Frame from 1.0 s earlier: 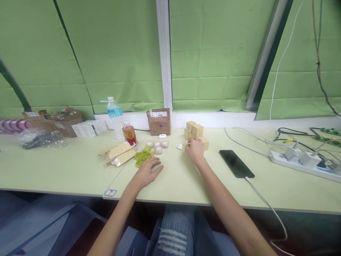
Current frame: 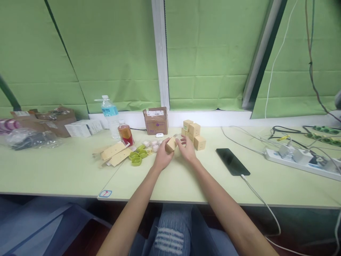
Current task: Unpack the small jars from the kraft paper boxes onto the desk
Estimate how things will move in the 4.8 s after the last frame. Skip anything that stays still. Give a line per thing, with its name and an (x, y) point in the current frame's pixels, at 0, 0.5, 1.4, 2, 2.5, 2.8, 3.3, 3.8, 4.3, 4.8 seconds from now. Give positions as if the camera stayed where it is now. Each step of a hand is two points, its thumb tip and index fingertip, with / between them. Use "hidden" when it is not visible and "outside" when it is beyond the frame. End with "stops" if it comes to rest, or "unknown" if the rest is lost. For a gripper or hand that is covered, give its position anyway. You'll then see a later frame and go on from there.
left hand: (173, 151)/(171, 139) (169, 154)/(171, 142) (171, 153)/(171, 143) (172, 154)/(171, 145) (174, 154)/(170, 150) (174, 153)/(170, 150) (174, 153)/(171, 149) (174, 153)/(174, 152) (173, 150)/(169, 146) (167, 150)/(171, 146)
right hand: (178, 140)/(181, 136) (174, 154)/(169, 140) (178, 152)/(172, 142) (177, 153)/(171, 144) (178, 153)/(170, 146) (180, 153)/(170, 145) (181, 152)/(170, 144) (185, 150)/(177, 140) (180, 151)/(173, 140) (181, 151)/(172, 140)

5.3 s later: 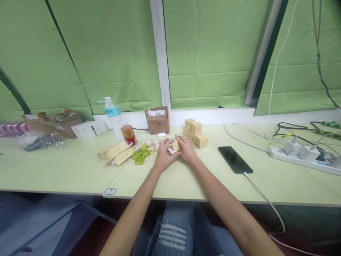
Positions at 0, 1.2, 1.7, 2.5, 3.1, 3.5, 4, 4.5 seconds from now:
small kraft paper box: (174, 146) (170, 145) (155, 139) (120, 155) (119, 152) (101, 151) stops
small kraft paper box: (201, 142) (201, 142) (201, 142) (201, 142) (202, 140) (176, 145) (176, 144) (177, 147)
left hand: (180, 152)/(175, 143) (165, 141)/(165, 141) (149, 137)/(149, 139) (127, 158)/(122, 157) (121, 154)/(118, 154) (155, 151)/(157, 141) (180, 147)/(173, 137) (177, 147)/(177, 142)
right hand: (181, 150)/(175, 136) (177, 144)/(179, 142) (184, 135)/(181, 139) (179, 138)/(178, 145) (197, 141)/(203, 138) (176, 151)/(174, 141) (180, 152)/(177, 136) (174, 152)/(174, 144)

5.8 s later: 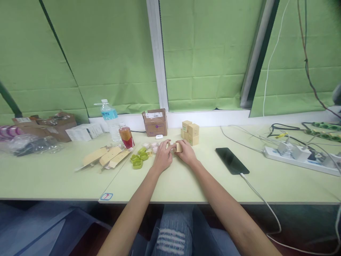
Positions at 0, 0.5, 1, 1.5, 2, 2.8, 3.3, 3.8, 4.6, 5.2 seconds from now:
small kraft paper box: (177, 147) (177, 148) (177, 148) (176, 149) (182, 145) (188, 149) stops
small jar with pale lid: hidden hidden hidden hidden (169, 152) (167, 144) (172, 144) (168, 146) (169, 143) (169, 150)
green plastic jar holder: hidden hidden hidden hidden (166, 146) (163, 145) (169, 143) (168, 145) (165, 148) (159, 143)
left hand: (168, 153)/(176, 147) (173, 151)/(174, 152) (173, 150)/(174, 146) (171, 149)/(171, 150) (164, 143)/(164, 145) (162, 142)/(161, 144) (174, 145)/(171, 139) (167, 142)/(171, 143) (164, 139)/(167, 141) (161, 140)/(157, 139)
right hand: (176, 152)/(176, 144) (176, 152)/(175, 145) (176, 152)/(175, 145) (176, 153)/(173, 145) (185, 149)/(183, 141) (168, 150)/(165, 138) (172, 148)/(171, 138) (168, 149)/(165, 142) (168, 146)/(166, 139) (170, 152)/(165, 147)

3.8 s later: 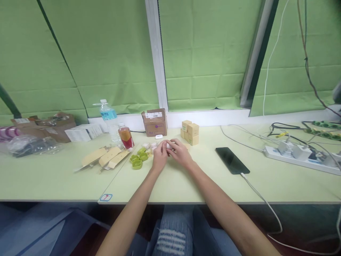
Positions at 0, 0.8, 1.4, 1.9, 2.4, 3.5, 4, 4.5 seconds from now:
green plastic jar holder: (167, 145) (165, 148) (157, 143) (169, 143) (169, 146) (169, 146) (169, 148) (150, 145)
left hand: (167, 142)/(170, 143) (164, 139)/(166, 141) (160, 140)/(157, 139) (167, 142)/(166, 139) (166, 142)/(167, 142) (167, 142)/(169, 143) (168, 143)/(168, 154) (153, 140)/(152, 137)
right hand: (168, 149)/(164, 142) (168, 146)/(165, 139) (170, 152)/(164, 147) (168, 148)/(167, 138) (168, 150)/(166, 139) (168, 150)/(165, 139) (167, 149)/(165, 140) (175, 142)/(171, 139)

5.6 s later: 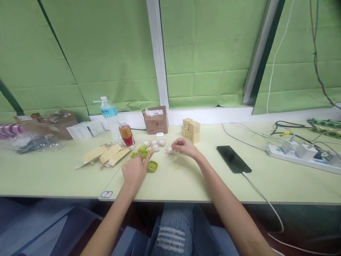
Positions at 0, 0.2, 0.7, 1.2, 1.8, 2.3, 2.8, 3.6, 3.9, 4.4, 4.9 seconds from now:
small kraft paper box: hidden (181, 146) (183, 140) (181, 137) (171, 144) (173, 140) (173, 141) (173, 142) (174, 142) (173, 143) (173, 139)
left hand: (153, 154)/(144, 164) (175, 170)/(173, 164) (162, 153)/(162, 151) (184, 145)/(180, 132) (169, 138)/(169, 143) (174, 146)/(172, 134) (174, 147)/(172, 134) (168, 147)/(172, 138) (173, 144)/(173, 142) (171, 143)/(171, 147) (173, 144)/(175, 141)
right hand: (172, 147)/(172, 147) (181, 138)/(180, 138) (181, 139)/(183, 136) (185, 133)/(178, 133) (173, 147)/(168, 133) (175, 147)/(173, 133) (176, 147)/(173, 134) (176, 148)/(171, 136) (175, 147)/(172, 136) (173, 148)/(170, 138) (175, 146)/(175, 134)

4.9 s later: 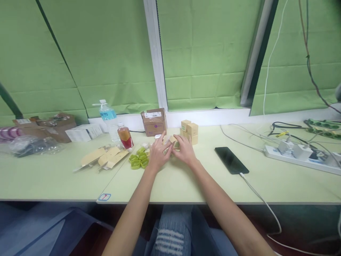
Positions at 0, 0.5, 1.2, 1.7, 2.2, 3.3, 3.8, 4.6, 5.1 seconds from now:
small kraft paper box: (171, 142) (166, 139) (166, 136) (166, 140) (107, 152) (101, 156) (96, 160) stops
small kraft paper box: (192, 129) (192, 129) (192, 129) (192, 129) (192, 129) (192, 129) (191, 129) (188, 148) (187, 150)
left hand: (172, 146)/(173, 143) (167, 143)/(159, 132) (169, 143)/(161, 134) (162, 141)/(161, 139) (104, 159)/(105, 157) (119, 155)/(108, 149) (145, 158)/(145, 147) (187, 148)/(182, 144) (186, 149)/(185, 144)
right hand: (173, 148)/(173, 136) (171, 150)/(170, 133) (170, 143)/(165, 138) (172, 137)/(171, 139) (169, 141)/(168, 145) (194, 132)/(205, 124) (189, 132)/(193, 125) (188, 146)/(187, 143) (184, 154)/(184, 146)

